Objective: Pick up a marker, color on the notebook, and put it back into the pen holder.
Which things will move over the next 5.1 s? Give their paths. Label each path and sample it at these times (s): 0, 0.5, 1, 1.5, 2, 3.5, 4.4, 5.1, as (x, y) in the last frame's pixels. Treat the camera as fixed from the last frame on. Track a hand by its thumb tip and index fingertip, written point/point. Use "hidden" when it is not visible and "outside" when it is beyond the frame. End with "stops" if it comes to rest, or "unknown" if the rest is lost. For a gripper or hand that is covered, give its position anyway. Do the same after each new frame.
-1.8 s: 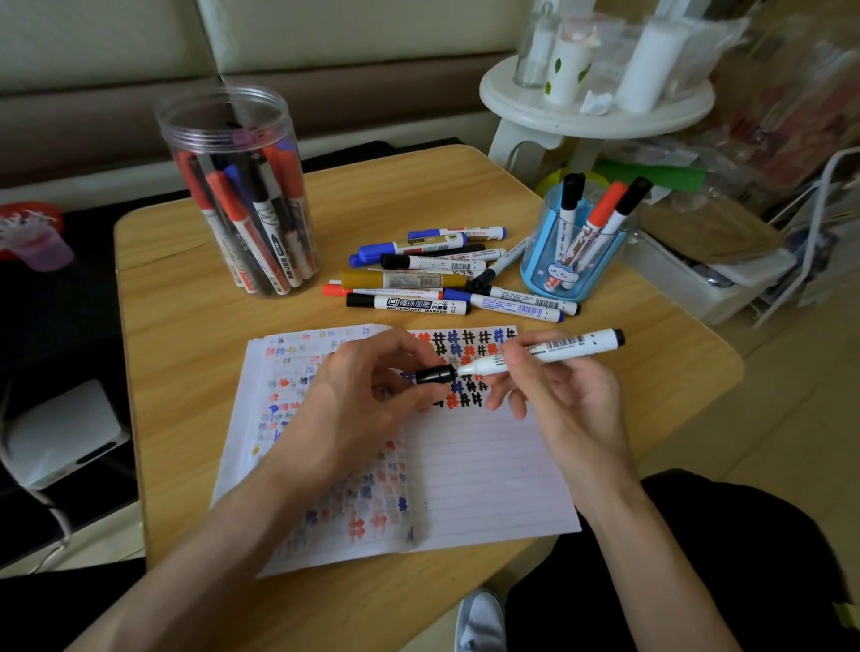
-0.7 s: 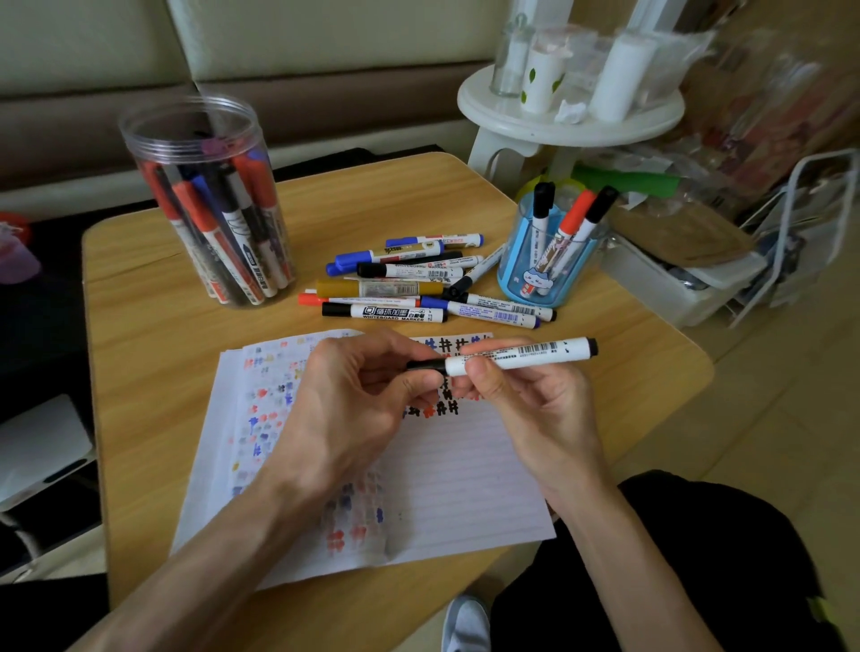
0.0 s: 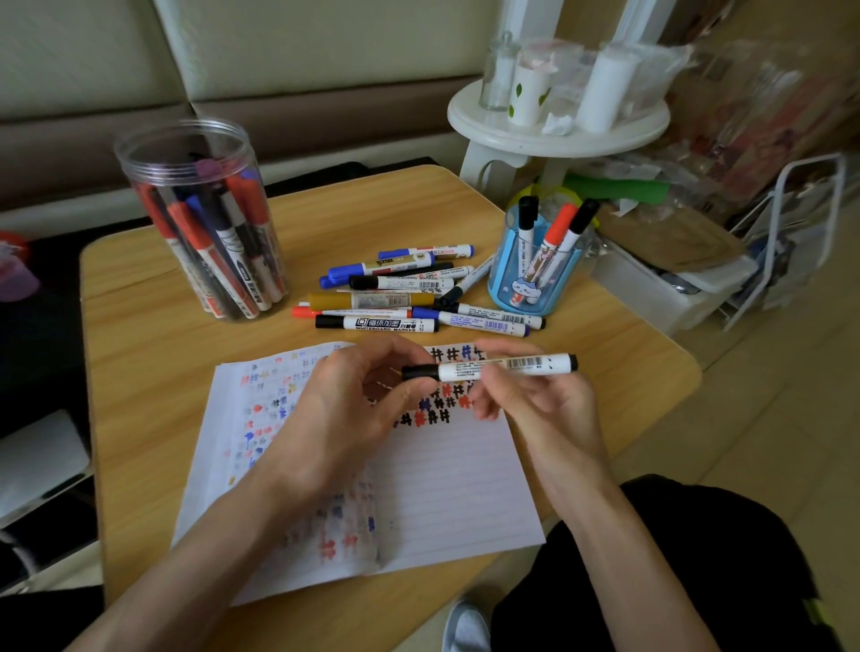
white marker with black cap: (492, 367) (468, 345) (469, 328) (508, 248) (517, 227) (542, 244) stops
white marker with black cap and bold label: (376, 323) (376, 323) (376, 323) (376, 323) (376, 323) (376, 323) (377, 323) (447, 317)
left hand: (434, 382)/(434, 366) (422, 349)/(426, 332) (431, 324)/(435, 305) (489, 242)/(484, 215) (515, 210)/(504, 173) (398, 348)/(391, 326) (370, 346)/(355, 328) (395, 340)/(406, 328)
right hand: (489, 373)/(478, 358) (516, 359)/(518, 339) (548, 301)/(593, 256) (530, 296)/(594, 245) (536, 293)/(593, 248) (528, 332)/(548, 318) (419, 335)/(426, 318) (511, 309)/(501, 298)

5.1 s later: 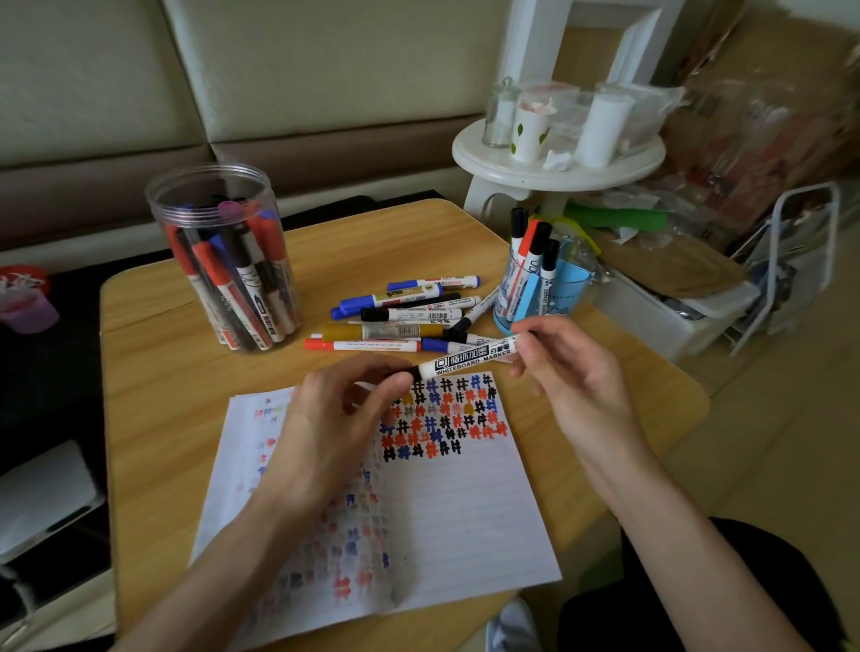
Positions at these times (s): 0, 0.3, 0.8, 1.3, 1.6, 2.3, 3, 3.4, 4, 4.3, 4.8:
white marker with black cap and bold label: (465, 359) (492, 385) (496, 387) (504, 381) (572, 357) (519, 410) (532, 408) (526, 411) (527, 412) (531, 409) (546, 396)
left hand: (408, 374)/(419, 362) (439, 399)/(442, 381) (465, 424)/(461, 398) (446, 414)/(444, 444) (403, 406)/(409, 428) (443, 436)/(453, 413) (447, 433)/(447, 412) (445, 432)/(446, 410) (447, 413)/(448, 399) (446, 417)/(450, 396) (442, 430)/(449, 409)
right hand: (521, 343)/(510, 332) (497, 378)/(483, 401) (494, 372)/(481, 403) (492, 375)/(476, 394) (575, 348)/(543, 360) (487, 415)/(493, 414) (491, 417)/(498, 417) (485, 423)/(492, 425) (486, 421)/(492, 424) (491, 414)/(496, 414) (507, 401)/(508, 392)

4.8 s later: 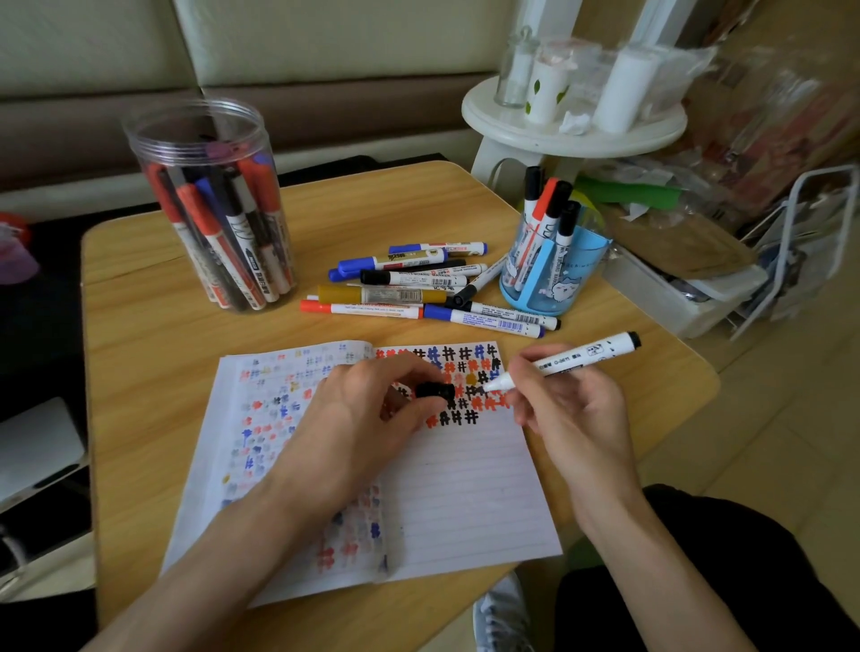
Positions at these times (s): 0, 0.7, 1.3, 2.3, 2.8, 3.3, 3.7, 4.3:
white marker with black cap and bold label: (560, 363) (514, 370) (515, 372) (580, 186) (600, 196) (537, 223) stops
left hand: (443, 398)/(451, 376) (454, 390)/(455, 373) (441, 387)/(464, 364) (604, 147)/(604, 118) (638, 156)/(656, 108) (580, 198)/(592, 146) (586, 225)/(582, 145) (443, 349)/(428, 312)
right hand: (514, 370)/(514, 361) (495, 370)/(476, 371) (487, 373)/(470, 370) (608, 267)/(654, 232) (610, 270)/(656, 233) (602, 271)/(647, 232) (585, 277)/(624, 236) (511, 328)/(528, 297)

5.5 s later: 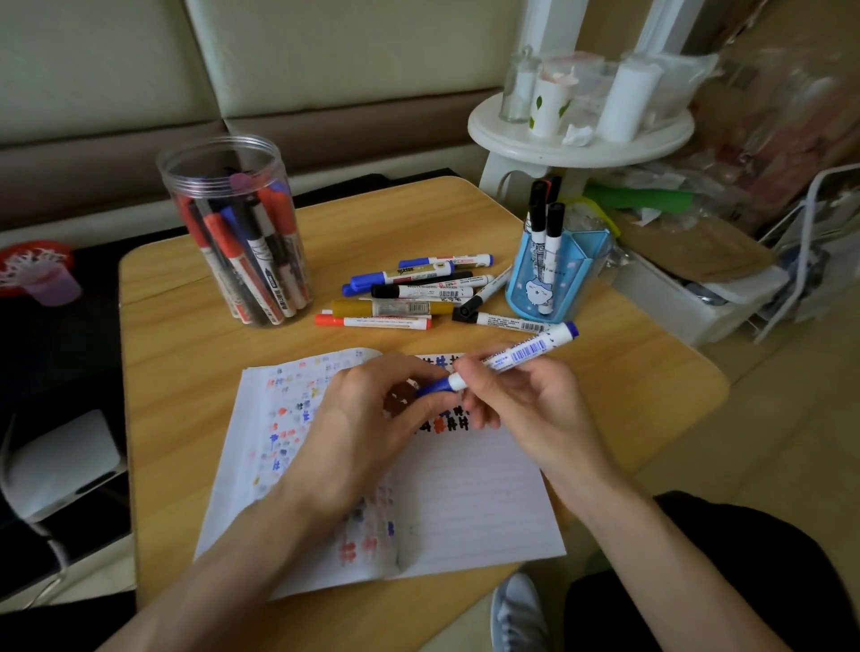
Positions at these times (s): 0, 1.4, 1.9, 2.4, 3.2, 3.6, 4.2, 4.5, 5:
white marker with blue cap: (500, 362) (565, 378) (556, 383) (554, 384) (557, 383) (559, 381) (550, 369) (521, 380) (535, 376)
left hand: (457, 395)/(453, 376) (449, 394)/(454, 370) (446, 396)/(451, 374) (447, 394)/(450, 373) (447, 396)/(450, 375) (447, 395)/(451, 374) (455, 410)/(455, 386) (460, 409)/(465, 389) (466, 403)/(477, 388)
right hand: (469, 369)/(462, 371) (520, 388)/(516, 387) (509, 395)/(509, 396) (507, 398)/(509, 403) (508, 398)/(509, 404) (511, 398)/(513, 404) (512, 379)/(508, 372) (494, 394)/(490, 382) (497, 394)/(492, 379)

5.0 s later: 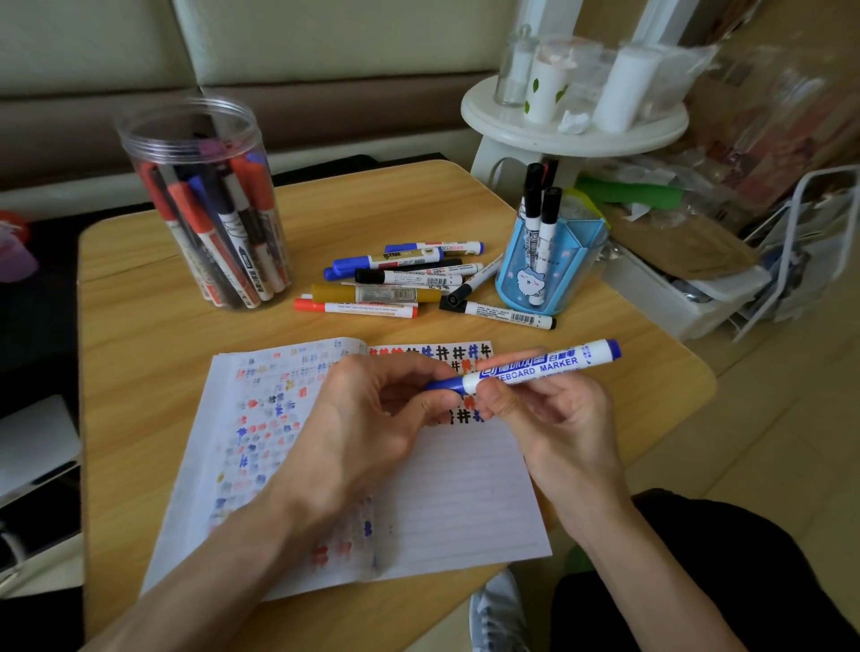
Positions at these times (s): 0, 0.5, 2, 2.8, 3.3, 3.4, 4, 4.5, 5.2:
white marker with blue cap: (525, 368) (527, 350) (571, 212) (550, 210) stops
white marker with black cap: (499, 312) (499, 312) (499, 312) (499, 312) (500, 322) (500, 327) (468, 333) (453, 338) (600, 315)
left hand: (453, 396)/(464, 380) (464, 379)/(469, 369) (604, 178)/(601, 135) (433, 340)/(431, 301) (416, 365)/(407, 329) (414, 366)/(405, 330) (418, 355)/(409, 308) (421, 359)/(426, 342) (387, 372)/(396, 379)
right hand: (486, 387)/(481, 371) (494, 367)/(484, 356) (582, 293)/(642, 245) (527, 332)/(555, 287) (529, 347)/(536, 322) (528, 350)/(533, 332) (530, 316)/(514, 316) (521, 312)/(500, 316) (570, 310)/(549, 328)

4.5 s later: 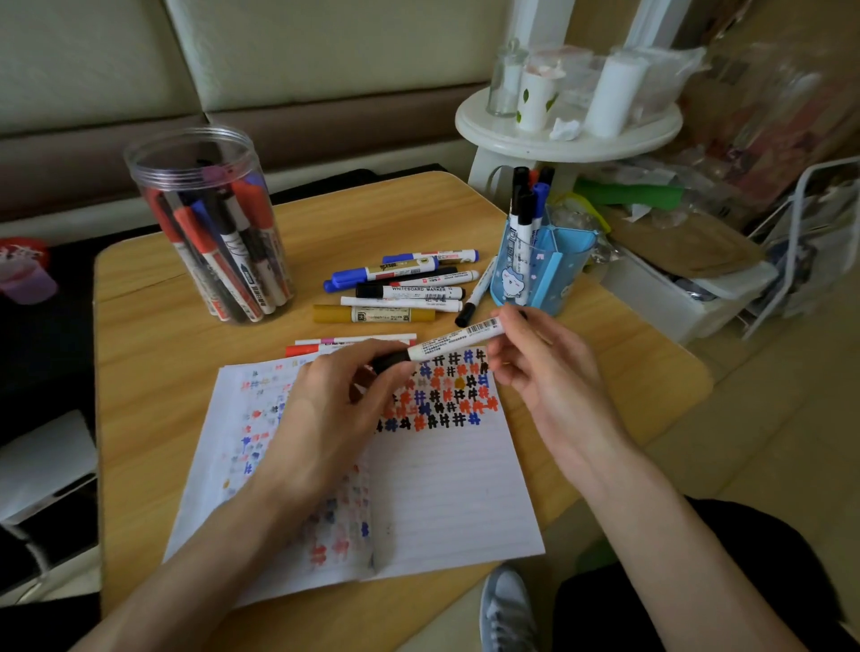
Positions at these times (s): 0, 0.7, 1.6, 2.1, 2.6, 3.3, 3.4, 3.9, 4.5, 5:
white marker with black cap: (445, 344) (585, 317) (550, 370) (549, 374) (550, 371) (551, 371) (559, 365) (498, 375) (502, 367) (723, 368)
left hand: (413, 365)/(418, 349) (379, 379)/(390, 385) (421, 390)/(422, 371) (420, 393)/(421, 371) (420, 393)/(421, 372) (424, 394)/(426, 371) (428, 400)/(427, 374) (430, 404)/(431, 377) (444, 397)/(446, 375) (594, 439)/(584, 374)
right hand: (507, 317)/(489, 321) (555, 314)/(537, 331) (509, 376)/(508, 391) (507, 380)/(507, 392) (508, 378)/(508, 386) (509, 379)/(507, 385) (517, 369)/(514, 366) (476, 384)/(467, 376) (477, 384)/(468, 370) (711, 360)/(706, 346)

